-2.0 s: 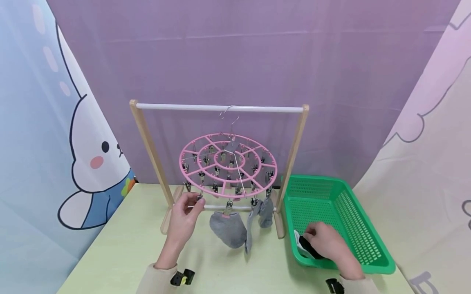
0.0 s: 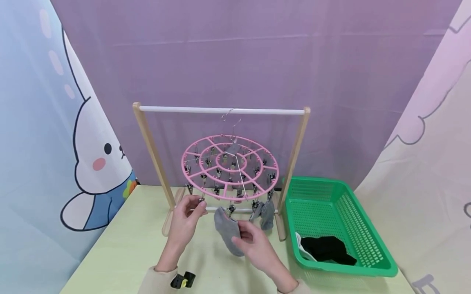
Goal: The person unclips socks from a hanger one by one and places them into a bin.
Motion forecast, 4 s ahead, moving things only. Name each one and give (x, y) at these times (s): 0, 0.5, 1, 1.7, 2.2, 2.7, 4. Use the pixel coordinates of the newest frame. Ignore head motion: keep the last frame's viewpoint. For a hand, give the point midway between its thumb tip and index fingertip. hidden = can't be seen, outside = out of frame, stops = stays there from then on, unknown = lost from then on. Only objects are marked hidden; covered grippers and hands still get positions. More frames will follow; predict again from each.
light gray ankle sock: (227, 231) (226, 244) (224, 245) (225, 254) (228, 252) (229, 251) (275, 237)
left hand: (202, 201) (204, 201) (200, 203) (230, 205) (228, 211) (227, 213) (214, 203)
right hand: (231, 231) (228, 243) (228, 247) (227, 251) (233, 249) (235, 247) (281, 232)

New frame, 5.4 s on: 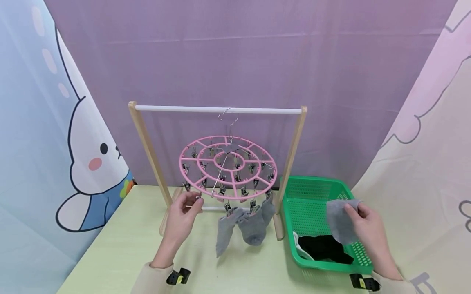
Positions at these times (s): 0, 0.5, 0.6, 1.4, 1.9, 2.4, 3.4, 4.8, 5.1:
light gray ankle sock: (341, 220) (320, 232) (314, 236) (298, 238) (299, 239) (326, 248) stops
light gray ankle sock: (225, 230) (225, 230) (225, 230) (225, 230) (225, 230) (225, 230) (234, 235) (214, 240) (219, 240)
left hand: (200, 198) (203, 200) (202, 200) (205, 201) (206, 201) (217, 208) (240, 207) (222, 207) (225, 207)
right hand: (352, 212) (326, 234) (319, 239) (298, 245) (298, 243) (298, 243) (298, 243) (260, 226) (249, 227)

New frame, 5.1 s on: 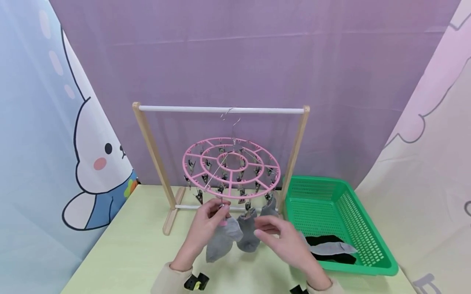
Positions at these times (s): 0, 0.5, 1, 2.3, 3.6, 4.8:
light gray ankle sock: (223, 239) (225, 241) (228, 243) (232, 246) (309, 213) (311, 246)
left hand: (228, 207) (231, 208) (231, 207) (226, 211) (206, 201) (202, 197)
right hand: (252, 227) (235, 234) (232, 238) (236, 244) (318, 207) (311, 246)

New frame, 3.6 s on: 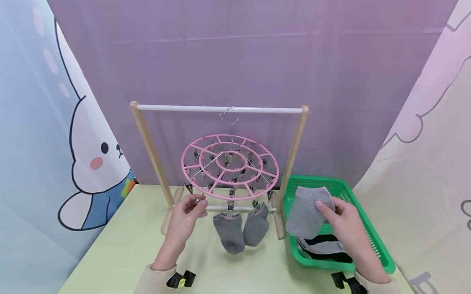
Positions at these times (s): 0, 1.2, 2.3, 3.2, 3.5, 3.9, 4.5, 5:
light gray ankle sock: (308, 212) (309, 245) (330, 247) stops
dark gray ankle sock: (230, 233) (230, 233) (230, 233) (230, 233) (231, 233) (231, 239) (233, 250) (233, 251)
left hand: (204, 200) (200, 197) (203, 198) (204, 200) (205, 200) (200, 199) (228, 206) (234, 211)
right hand: (316, 206) (309, 245) (280, 223) (242, 221) (235, 228) (235, 236) (235, 243) (237, 244)

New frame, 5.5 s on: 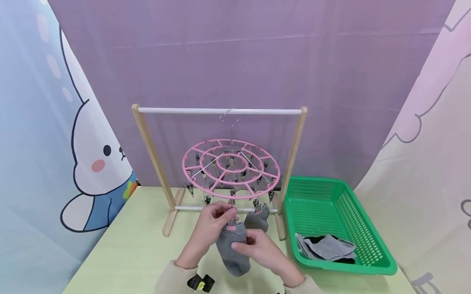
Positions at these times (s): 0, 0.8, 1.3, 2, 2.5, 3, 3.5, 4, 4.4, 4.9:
dark gray ankle sock: (232, 250) (252, 263) (278, 247) (323, 218) (340, 220) (338, 229) (335, 243) stops
dark gray ankle sock: (257, 220) (257, 220) (257, 220) (257, 220) (257, 220) (257, 220) (257, 220) (257, 220) (238, 233) (239, 235)
left hand: (235, 211) (226, 208) (222, 209) (215, 208) (215, 209) (217, 210) (216, 210) (214, 209) (213, 209) (208, 206)
right hand: (230, 244) (253, 256) (284, 244) (332, 213) (343, 218) unknown

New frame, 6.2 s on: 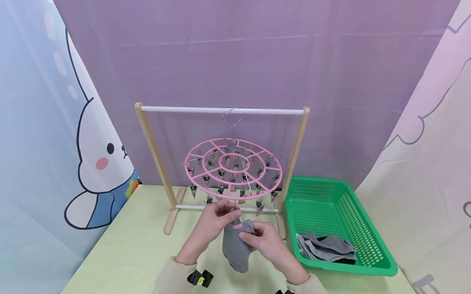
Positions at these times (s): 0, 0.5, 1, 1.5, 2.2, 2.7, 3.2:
dark gray ankle sock: (236, 247) (235, 243) (249, 244) (281, 232) (312, 214) (338, 208) (321, 243)
left hand: (239, 211) (236, 211) (229, 207) (222, 205) stops
right hand: (236, 232) (234, 234) (248, 237) (281, 222) (315, 203) (341, 203) (318, 238)

